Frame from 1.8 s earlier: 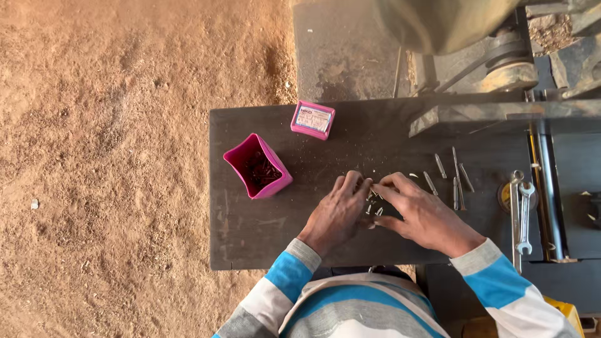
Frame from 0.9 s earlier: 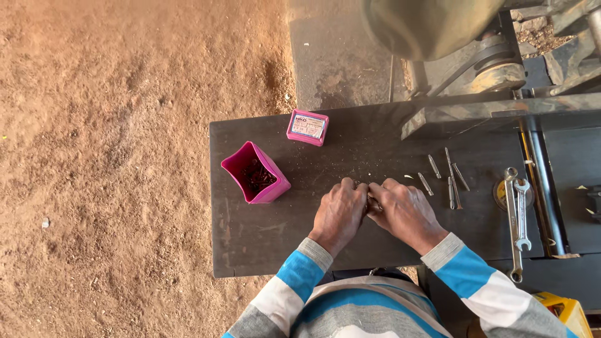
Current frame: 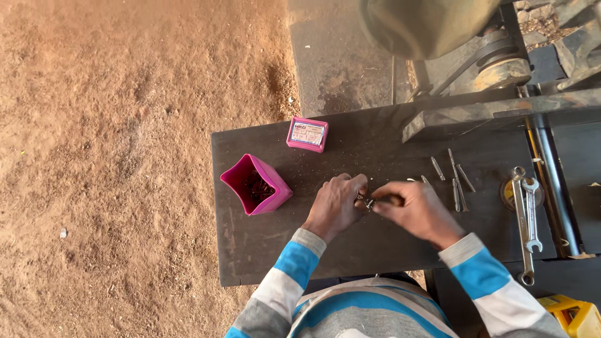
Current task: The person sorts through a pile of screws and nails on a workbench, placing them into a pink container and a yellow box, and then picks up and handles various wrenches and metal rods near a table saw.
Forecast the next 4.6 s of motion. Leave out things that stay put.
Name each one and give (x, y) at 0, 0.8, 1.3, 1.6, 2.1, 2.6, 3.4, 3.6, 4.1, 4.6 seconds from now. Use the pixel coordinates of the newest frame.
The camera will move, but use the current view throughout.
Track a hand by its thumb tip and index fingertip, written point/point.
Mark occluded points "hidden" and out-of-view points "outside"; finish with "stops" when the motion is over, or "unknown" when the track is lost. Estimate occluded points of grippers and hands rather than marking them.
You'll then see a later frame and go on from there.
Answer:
pile of screws and washers: (366, 201) (363, 202) (375, 190) (359, 208) (354, 211) (364, 220) (372, 219) (371, 219) (390, 228) (362, 215)
left hand: (362, 204)/(360, 192) (357, 202)/(354, 193) (377, 189)/(376, 175) (351, 210)/(346, 200) (336, 224)/(339, 209) (356, 214)/(361, 208) (362, 212)/(368, 210) (362, 214)/(369, 214) (368, 206)/(369, 199) (372, 205)/(375, 204)
right hand: (377, 206)/(375, 198) (379, 209)/(382, 206) (395, 168)/(382, 172) (374, 179)/(369, 185) (361, 205)/(367, 204) (365, 229)/(369, 221) (361, 237)/(373, 235) (361, 241)/(374, 240) (379, 230)/(382, 233) (379, 231)/(379, 232)

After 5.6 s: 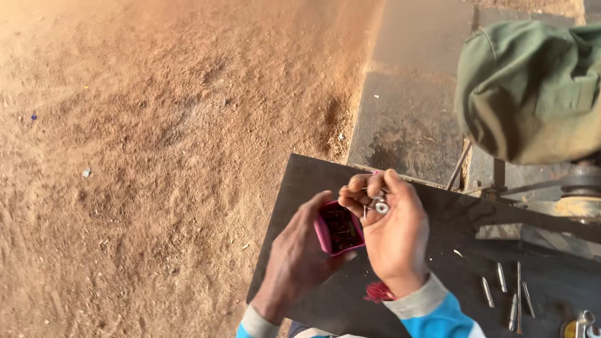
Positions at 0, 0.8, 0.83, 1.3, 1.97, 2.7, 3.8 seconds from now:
pink plastic container: (339, 228) (330, 218) (330, 217) (349, 220) (342, 224) (341, 237) (469, 262)
pink lid with label: hidden (372, 179) (372, 178) (350, 182) (366, 219) (362, 243) (502, 275)
bunch of metal drill and driver bits: (510, 293) (510, 293) (510, 293) (510, 293) (510, 293) (510, 293) (557, 315)
left hand: (351, 254)/(323, 190) (342, 242)/(314, 190) (342, 242)/(314, 190) (356, 242)/(326, 182) (347, 254)/(351, 182) (375, 257)/(370, 207) (525, 316)/(565, 304)
right hand: (396, 176)/(378, 195) (363, 180)/(359, 159) (362, 183)/(361, 155) (338, 180)/(339, 169) (346, 248)/(364, 180) (362, 257)/(411, 210) (573, 326)/(575, 324)

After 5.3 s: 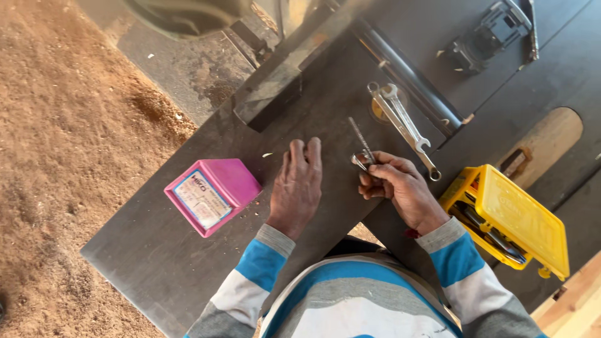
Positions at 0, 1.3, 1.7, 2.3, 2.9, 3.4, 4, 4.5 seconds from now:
bunch of metal drill and driver bits: (364, 152) (383, 168) (386, 164) (353, 188) (346, 183) (385, 185) (461, 126) (461, 137)
yellow plastic tool box: (507, 222) (507, 222) (507, 222) (507, 222) (507, 222) (507, 222) (484, 199) (495, 203)
left hand: (310, 167)/(311, 141) (362, 174)/(369, 169) (320, 147)/(365, 155) (362, 187)/(385, 195) (333, 158)/(353, 169) (416, 170)/(429, 175) (529, 135)/(524, 151) (527, 144)/(522, 164)
right hand: (373, 167)/(358, 163) (378, 182)/(374, 186) (383, 182)/(374, 190) (364, 204)/(354, 196) (361, 215)/(360, 223) (514, 226)/(503, 217) (515, 237)/(522, 221) (491, 241)/(502, 231)

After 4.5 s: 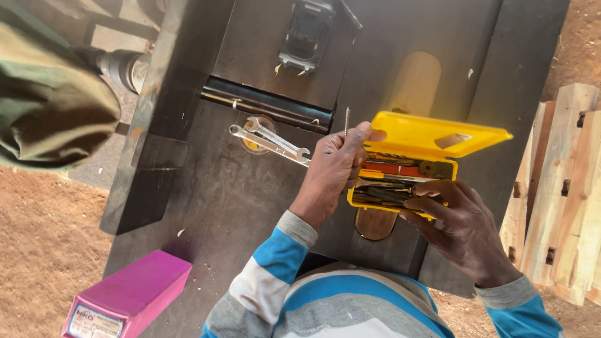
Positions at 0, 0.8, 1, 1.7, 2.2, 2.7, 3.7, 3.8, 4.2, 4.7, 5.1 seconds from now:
bunch of metal drill and driver bits: (347, 126) (357, 196) (355, 204) (352, 204) (352, 206) (317, 211) (232, 225) (233, 224) (247, 205) (277, 210) (282, 207)
yellow plastic tool box: (408, 172) (405, 178) (405, 183) (397, 184) (397, 182) (398, 180) (382, 198) stops
left hand: (364, 126)/(381, 140) (357, 212)/(367, 178) (358, 216)/(365, 184) (355, 220)/(360, 186) (352, 216)/(363, 189) (350, 213)/(362, 189) (201, 209)/(245, 181) (195, 210)/(245, 181) (191, 205)/(232, 170) (182, 208)/(223, 168) (209, 207)/(226, 168)
right hand: (407, 220)/(411, 206) (422, 231)/(421, 183) (423, 229)/(419, 190) (385, 230)/(392, 173) (356, 225)/(366, 163) (363, 219)/(365, 160) (241, 249)/(242, 222) (243, 248)/(245, 223) (262, 224)/(269, 214) (278, 207)/(275, 211) (285, 204)/(274, 208)

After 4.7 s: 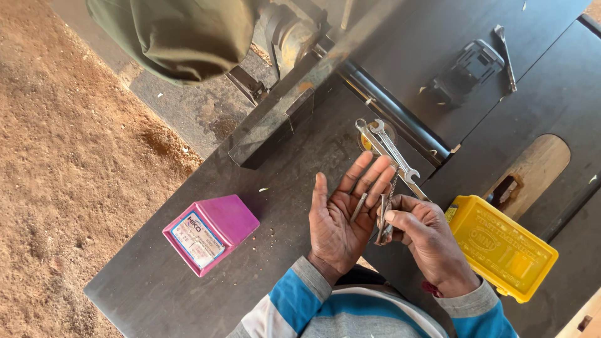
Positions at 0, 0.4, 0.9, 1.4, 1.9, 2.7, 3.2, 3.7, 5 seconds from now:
bunch of metal drill and driver bits: (385, 214) (399, 214) (379, 210) (358, 202) (354, 206) (340, 202) (345, 194) hidden hidden
pair of steel wrenches: (392, 156) (392, 156) (392, 156) (392, 156) (392, 156) (386, 154) (372, 162) (336, 199) (372, 162)
single steel wrench: (507, 58) (507, 58) (507, 58) (507, 58) (507, 58) (507, 58) (507, 58) (507, 58) (390, 157)
left hand: (315, 173)/(368, 155) (344, 184)/(369, 157) (372, 192)/(398, 189) (354, 189)/(370, 185) (349, 187)/(364, 188) (341, 192)/(350, 185) (342, 181)/(359, 179) (350, 174)/(355, 190) (404, 145)/(417, 151)
right hand: (390, 212)/(380, 214) (405, 214)/(388, 212) (385, 222)/(381, 214) (388, 220)/(388, 187) (399, 209)/(399, 173) (388, 175)/(404, 151) (381, 184)/(386, 177) (498, 111)/(498, 109) outside

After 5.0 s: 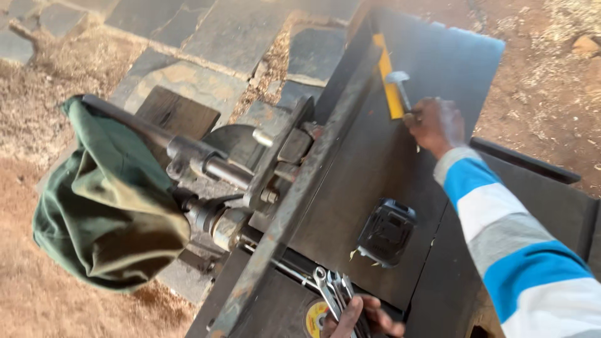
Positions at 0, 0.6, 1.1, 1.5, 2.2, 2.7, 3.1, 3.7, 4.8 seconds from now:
pair of steel wrenches: (337, 302) (348, 309) (323, 288) (322, 290) outside outside outside outside outside
metal pincer pliers: (402, 92) (356, 319) (329, 286) (326, 287) outside outside outside hidden hidden
yellow and grey saw blade: (388, 78) (388, 78) (382, 76) (374, 71) outside outside outside outside outside
round grinding disc with yellow label: (321, 320) (321, 320) (321, 320) (321, 320) (321, 320) (321, 320) (307, 326) outside outside
left hand: (356, 299)/(372, 301) (364, 289)/(373, 277) (354, 287)/(357, 281) (354, 289)/(360, 284) outside outside outside outside outside
right hand: (406, 120)/(417, 114) outside/(396, 334) (386, 114)/(400, 110) (402, 103)/(417, 102) outside outside/(318, 336) outside/(309, 312) outside (397, 258)/(347, 217)

